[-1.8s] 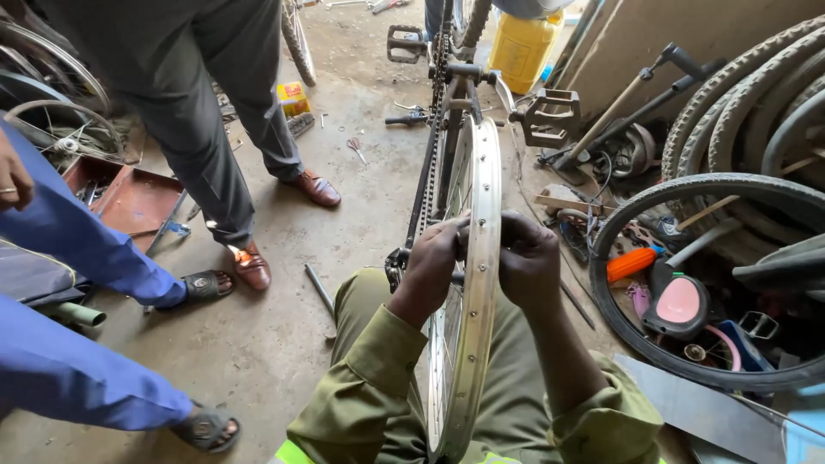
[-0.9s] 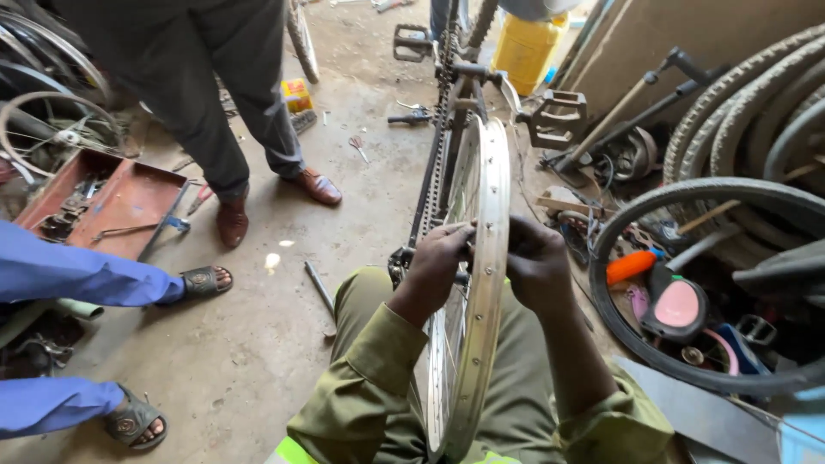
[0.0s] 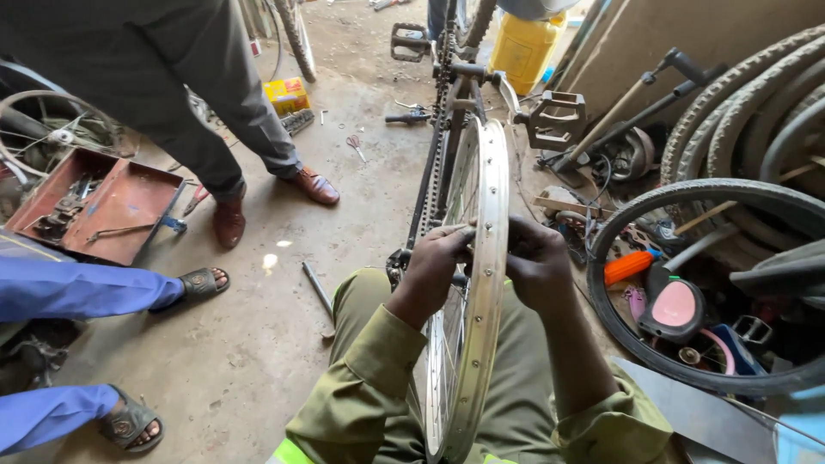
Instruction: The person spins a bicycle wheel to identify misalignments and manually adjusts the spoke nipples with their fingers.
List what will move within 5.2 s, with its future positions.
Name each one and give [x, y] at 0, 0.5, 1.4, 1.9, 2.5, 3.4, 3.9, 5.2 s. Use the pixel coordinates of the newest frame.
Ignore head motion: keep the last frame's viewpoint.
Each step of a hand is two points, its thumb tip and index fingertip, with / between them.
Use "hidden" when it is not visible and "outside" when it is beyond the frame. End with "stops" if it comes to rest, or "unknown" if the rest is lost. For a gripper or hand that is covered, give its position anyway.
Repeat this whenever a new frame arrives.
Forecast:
left hand: [475, 223]/[487, 229] [467, 206]/[477, 235] [469, 214]/[473, 248] [475, 222]/[488, 244] [459, 212]/[475, 234] [455, 211]/[472, 229] [469, 244]/[476, 231] [480, 220]/[495, 213]
right hand: [469, 255]/[477, 243] [466, 242]/[473, 242] [469, 251]/[477, 226] [469, 255]/[475, 248] [470, 237]/[480, 251] [455, 249]/[466, 244] [470, 258]/[468, 228] [485, 249]/[489, 217]

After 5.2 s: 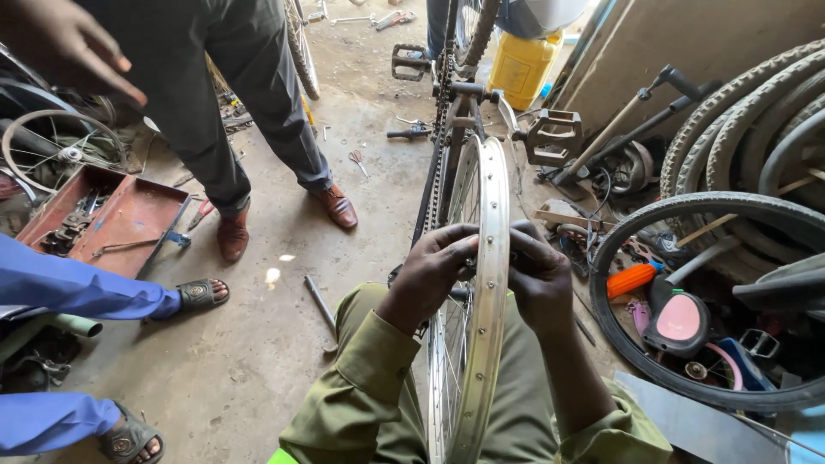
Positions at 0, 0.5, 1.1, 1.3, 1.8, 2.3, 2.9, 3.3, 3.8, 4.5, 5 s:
left hand: [479, 237]/[494, 230] [459, 243]/[483, 252] [452, 249]/[476, 261] [465, 250]/[479, 265] [471, 235]/[485, 268] [464, 240]/[472, 268] [473, 238]/[484, 263] [470, 237]/[472, 266] [472, 240]/[479, 268] [460, 252]/[479, 277] [458, 254]/[477, 276]
right hand: [485, 266]/[488, 235] [483, 268]/[486, 243] [460, 279]/[474, 252] [451, 282]/[466, 258] [475, 285]/[479, 256] [463, 279]/[472, 264] [467, 274]/[478, 273] [468, 281]/[477, 269] [473, 286]/[473, 256] [469, 257]/[483, 263] [456, 261]/[479, 278]

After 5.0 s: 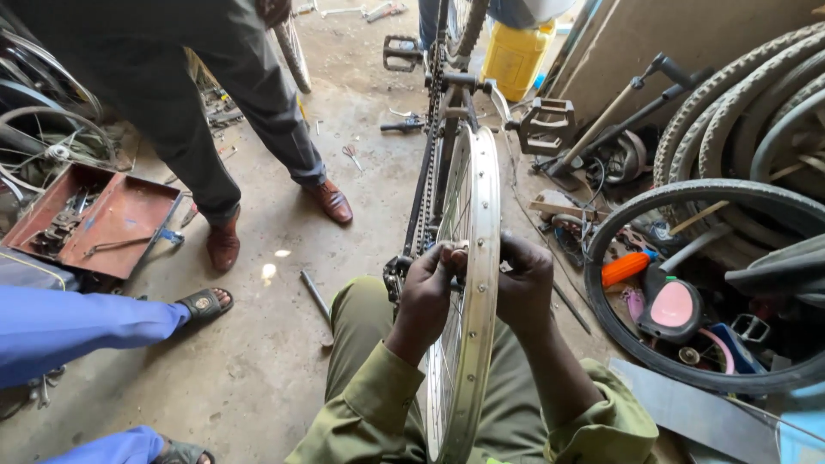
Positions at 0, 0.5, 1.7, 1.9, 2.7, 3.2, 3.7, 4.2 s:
right hand: [448, 252]/[471, 269] [460, 252]/[471, 255] [477, 272]/[470, 248] [465, 280]/[465, 246] [462, 248]/[481, 270] [464, 251]/[488, 283] [466, 248]/[483, 270] [459, 256]/[470, 263]

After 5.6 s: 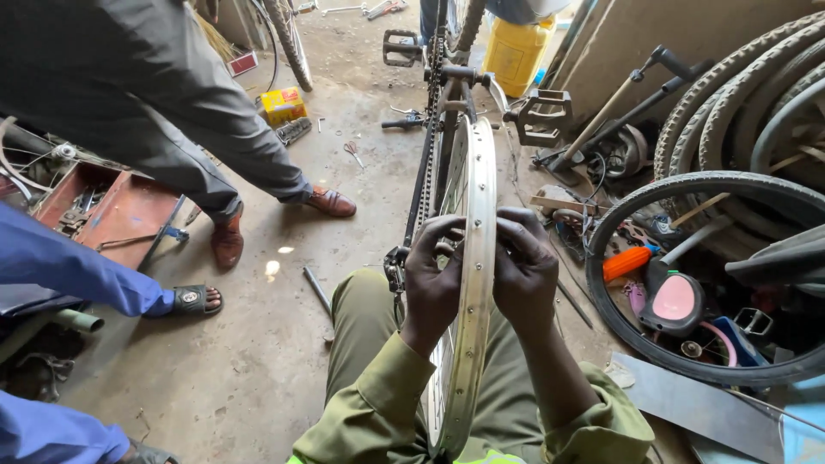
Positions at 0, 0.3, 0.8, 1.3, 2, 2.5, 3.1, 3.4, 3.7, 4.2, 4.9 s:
silver bicycle wheel without tire: [468, 285] [468, 282] [466, 283] [466, 280] [467, 250] [468, 264] [465, 277] [461, 280] [464, 291] [469, 300] [468, 303]
left hand: [471, 238]/[469, 216] [466, 235]/[465, 220] [458, 240]/[469, 221] [459, 231]/[468, 210] [464, 214]/[471, 200] [449, 207]/[466, 208] [452, 219]/[482, 238] [452, 239]/[469, 257] [444, 244]/[464, 236] [443, 253]/[467, 268] [461, 244]/[479, 245]
right hand: [483, 236]/[480, 227] [477, 240]/[467, 234] [465, 244]/[474, 225] [473, 227]/[479, 218] [484, 208]/[477, 203] [466, 234]/[471, 203] [460, 250]/[466, 232] [438, 246]/[453, 226] [451, 246]/[472, 253] [453, 257]/[466, 256] [449, 274]/[464, 273]

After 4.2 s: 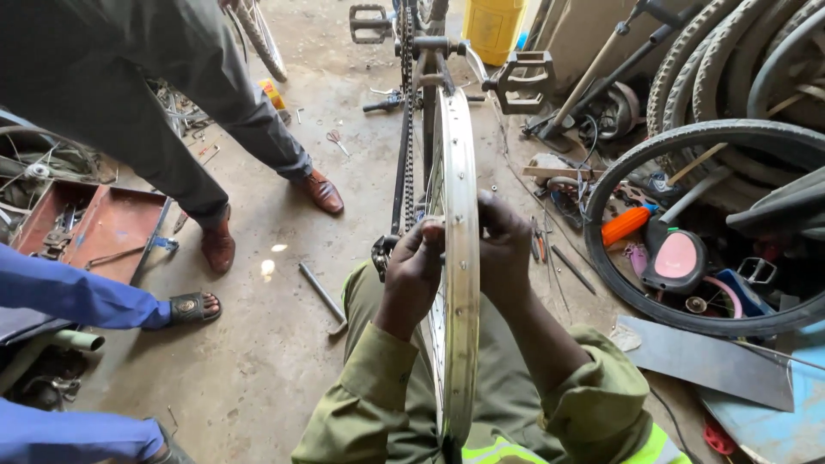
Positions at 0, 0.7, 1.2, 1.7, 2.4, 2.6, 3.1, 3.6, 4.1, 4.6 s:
silver bicycle wheel without tire: [458, 266] [456, 269] [451, 268] [450, 257] [454, 255] [453, 254] [452, 252] stops
left hand: [427, 221]/[454, 234] [445, 209]/[463, 209] [432, 213]/[452, 220] [425, 207]/[444, 217] [429, 218]/[447, 226] [440, 216]/[447, 214] [438, 214]/[459, 216] [432, 215]/[456, 214] [430, 212]/[455, 224] [430, 215]/[453, 223]
right hand: [436, 222]/[449, 220] [432, 240]/[448, 237] [437, 244]/[441, 236] [436, 235]/[441, 222] [439, 219]/[452, 223] [447, 230]/[450, 228] [442, 247]/[439, 239] [429, 258]/[438, 237] [433, 261]/[439, 249] [432, 262]/[433, 245]

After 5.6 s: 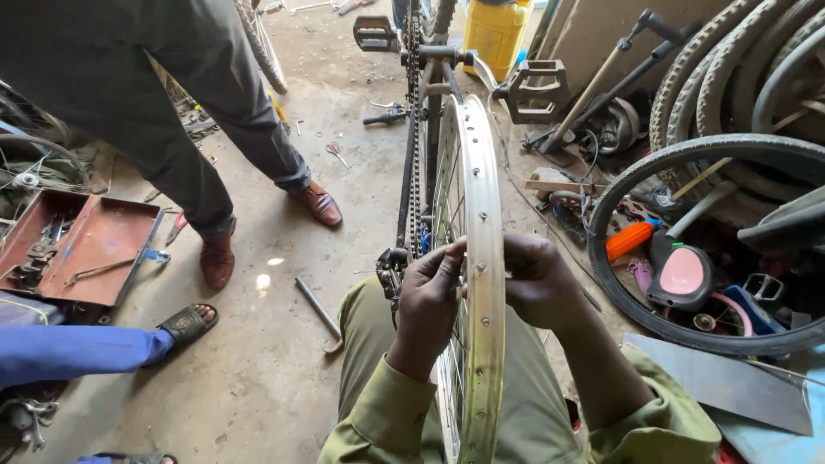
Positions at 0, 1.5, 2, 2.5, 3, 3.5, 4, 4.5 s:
left hand: [458, 245]/[483, 251] [465, 281]/[469, 248] [482, 280]/[481, 261] [485, 275]/[489, 266] [476, 251]/[471, 224] [477, 224]/[483, 206] [471, 235]/[476, 211] [469, 233]/[476, 207]
right hand: [462, 293]/[463, 271] [478, 295]/[491, 293] [488, 282]/[497, 280] [501, 282]/[504, 287] [498, 244]/[486, 225] [477, 232]/[486, 200] [478, 226]/[485, 206] [486, 219]/[478, 211]

